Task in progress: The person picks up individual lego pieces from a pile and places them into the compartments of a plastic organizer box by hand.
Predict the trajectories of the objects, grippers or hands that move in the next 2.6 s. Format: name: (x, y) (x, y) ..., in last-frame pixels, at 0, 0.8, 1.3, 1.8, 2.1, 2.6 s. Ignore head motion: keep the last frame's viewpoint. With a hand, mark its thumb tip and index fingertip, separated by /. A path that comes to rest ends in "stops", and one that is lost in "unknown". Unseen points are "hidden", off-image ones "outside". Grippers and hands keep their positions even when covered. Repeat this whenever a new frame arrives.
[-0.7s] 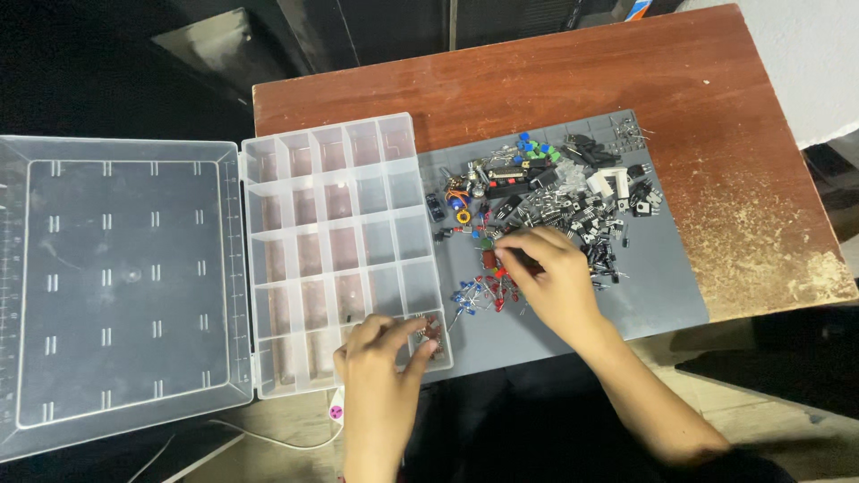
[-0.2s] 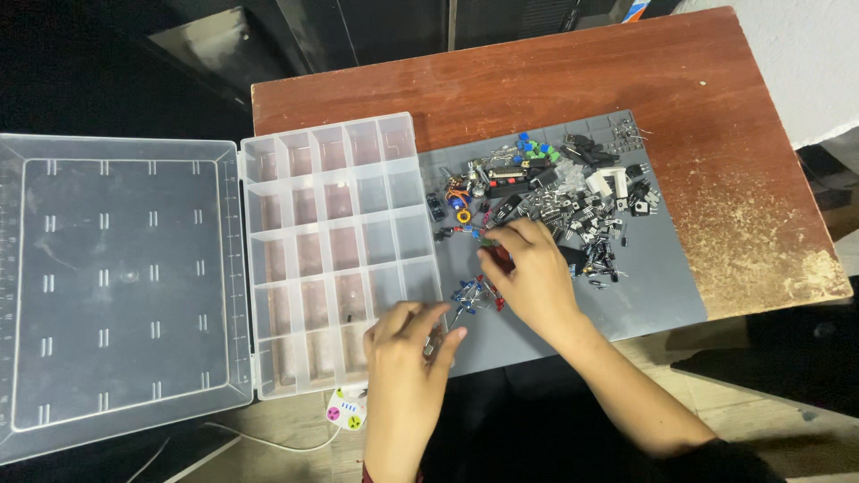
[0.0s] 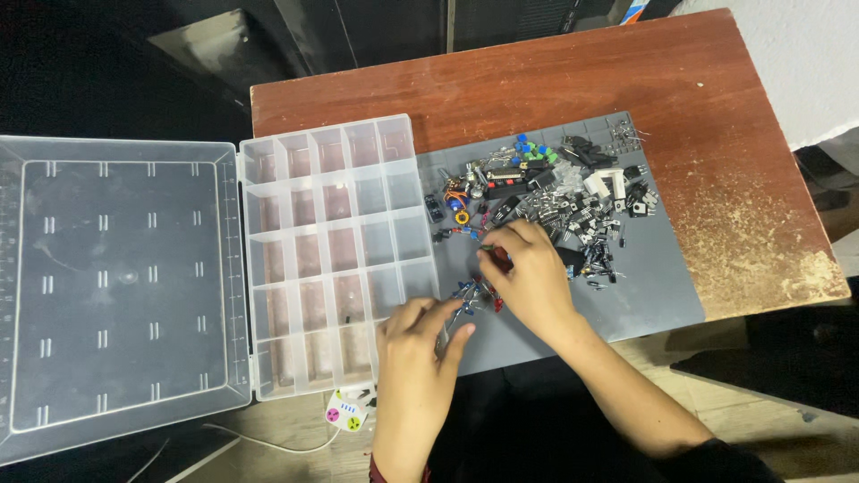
small green component: (485, 248) (503, 270) (504, 272) (509, 276) (505, 277) (512, 283)
left hand: (470, 327)/(462, 303) (503, 284)/(497, 262) (494, 280)/(500, 268) (503, 284)/(504, 262) (496, 278)/(497, 272) (503, 288)/(505, 279)
right hand: (483, 254)/(486, 243) (510, 273)/(510, 269) (510, 279)/(504, 267) (516, 277)/(515, 288) (507, 289)/(506, 287) (512, 294)/(513, 275)

